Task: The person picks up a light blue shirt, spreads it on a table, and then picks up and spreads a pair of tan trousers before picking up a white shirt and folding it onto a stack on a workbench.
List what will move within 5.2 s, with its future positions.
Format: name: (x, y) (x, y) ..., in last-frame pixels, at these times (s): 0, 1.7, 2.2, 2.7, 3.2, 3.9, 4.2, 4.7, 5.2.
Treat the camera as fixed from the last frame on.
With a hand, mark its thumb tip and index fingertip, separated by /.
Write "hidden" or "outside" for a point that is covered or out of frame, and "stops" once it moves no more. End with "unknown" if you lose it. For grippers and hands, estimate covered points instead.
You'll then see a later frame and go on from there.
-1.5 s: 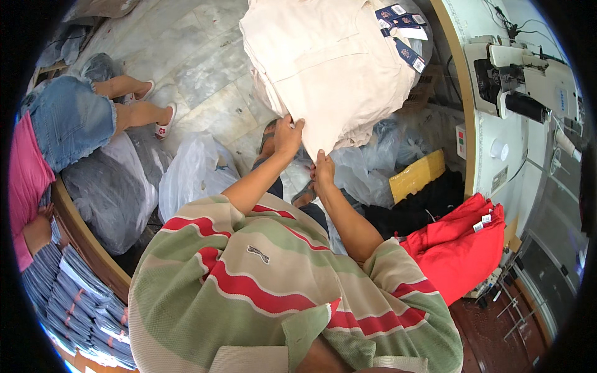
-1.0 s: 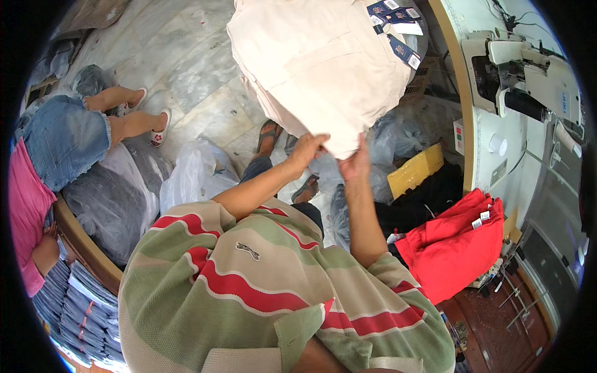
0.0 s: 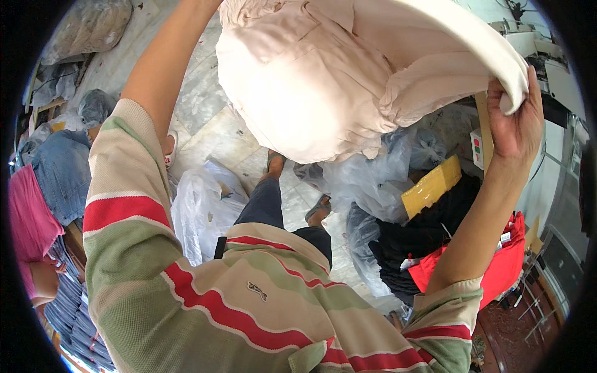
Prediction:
cream shirt with tag: (420, 33) (388, 356) (393, 346) (405, 336) (430, 331) (436, 292) stops
left hand: outside (425, 358)/(433, 345) (410, 313)/(404, 311) (395, 330)/(394, 329) (399, 342)/(402, 342) (409, 318)/(414, 316) (410, 326)/(417, 323) (392, 317)/(395, 310) (357, 319)/(355, 314)
right hand: (533, 79)/(521, 66) (368, 371)/(371, 364) outside/(393, 370) (408, 351)/(407, 347) (457, 325)/(458, 320) (463, 278)/(462, 274) (467, 273)/(468, 270) (435, 292)/(441, 290) (399, 317)/(399, 314)

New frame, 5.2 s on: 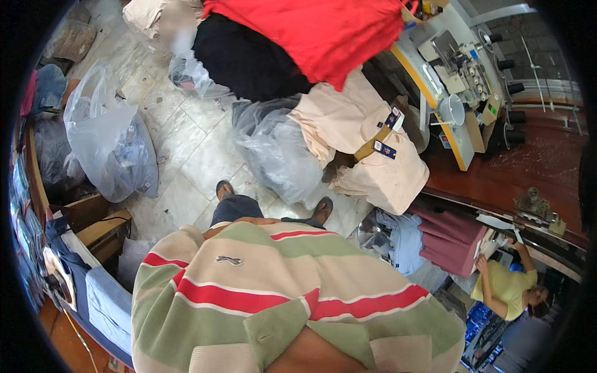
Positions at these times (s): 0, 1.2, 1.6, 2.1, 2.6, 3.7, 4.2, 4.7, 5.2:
bunch of cream shirts with tags: (154, 17) (154, 17) (160, 1) outside outside outside outside outside outside
left hand: (248, 224)/(248, 223) (132, 57)/(135, 56) (142, 25)/(143, 26) (147, 18)/(150, 20) (147, 29)/(148, 32) (145, 11)/(149, 12) (142, 27)/(143, 29) (146, 11)/(152, 13) outside
right hand: (357, 246)/(357, 243) (159, 43)/(163, 45) (160, 28)/(164, 31) (160, 16)/(156, 22) outside outside/(160, 3) outside outside outside/(160, 2)

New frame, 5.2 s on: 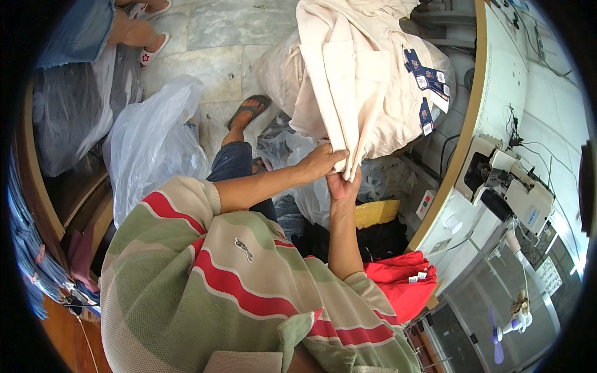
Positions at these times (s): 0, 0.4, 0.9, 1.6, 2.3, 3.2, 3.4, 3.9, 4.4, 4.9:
bunch of cream shirts with tags: (356, 84) (355, 84) (358, 84) (352, 96) (358, 94) (359, 94) (360, 95) (358, 95) (370, 99) (380, 74)
left hand: (346, 151)/(350, 150) (298, 123)/(293, 115) (317, 144)/(321, 142) (309, 126)/(307, 124) (333, 144)/(331, 140) (357, 153)/(353, 154) (357, 154)/(352, 152) (337, 150)/(332, 146) (294, 70)/(287, 66) (323, 28)/(318, 30)
right hand: (355, 158)/(348, 145) (401, 157)/(395, 138) (347, 161)/(346, 147) (374, 150)/(370, 137) (369, 153)/(367, 139) (385, 151)/(381, 139) (385, 151)/(381, 138) (375, 153)/(373, 141) (320, 142)/(317, 140) (310, 156)/(302, 155)

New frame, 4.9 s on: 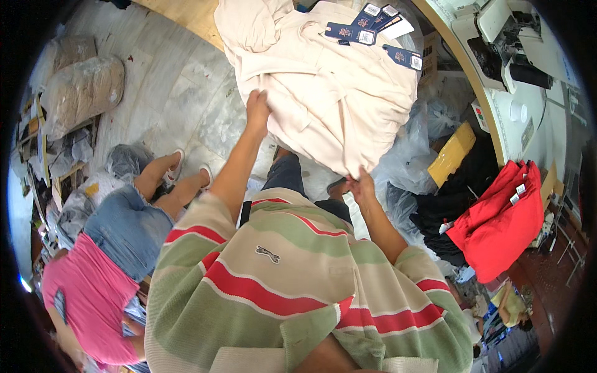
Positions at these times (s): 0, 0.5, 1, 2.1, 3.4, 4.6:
bunch of cream shirts with tags: (326, 89) (321, 92) (326, 95) (323, 85) (322, 97) (367, 39)
left hand: (266, 96)/(267, 100) (249, 97)/(247, 95) (245, 80)/(251, 71) (208, 72)/(213, 66) (243, 99)/(253, 101) outside
right hand: (362, 165)/(358, 167) (372, 173)/(372, 176) (378, 179)/(378, 179) (385, 175)/(385, 170) (388, 177)/(394, 167) (470, 85)/(466, 96)

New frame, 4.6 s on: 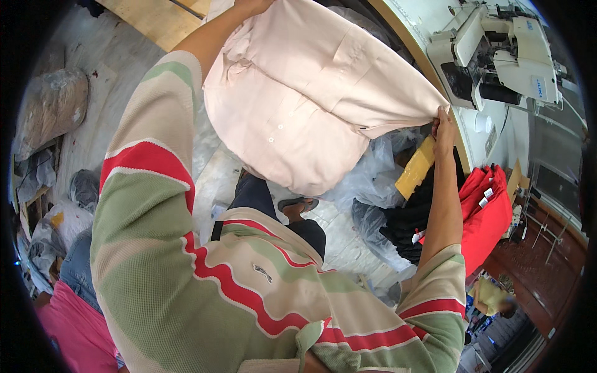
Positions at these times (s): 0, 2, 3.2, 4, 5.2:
bunch of cream shirts with tags: (345, 65) (396, 84) (295, 122) (308, 114) hidden
right hand: (441, 107)/(437, 118) (472, 194)/(471, 184) (296, 185)/(306, 182) (378, 158)/(375, 148) unknown

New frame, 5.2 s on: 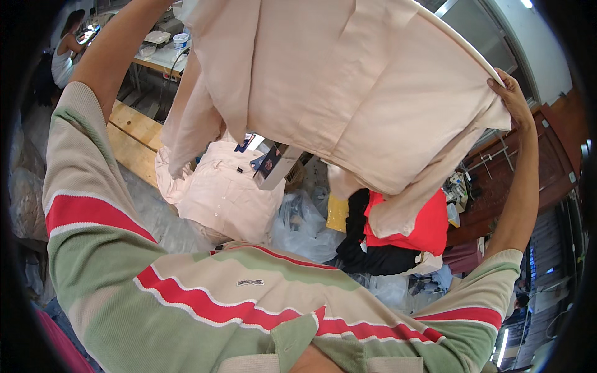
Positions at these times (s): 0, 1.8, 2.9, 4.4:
bunch of cream shirts with tags: (340, 89) (298, 137) (249, 170) (307, 185)
left hand: outside (204, 64)/(210, 59) (181, 156)/(184, 151) (219, 158)/(237, 163)
right hand: (488, 80)/(484, 75) (366, 134)/(366, 126) (306, 173)/(294, 170) (380, 212)/(378, 205)

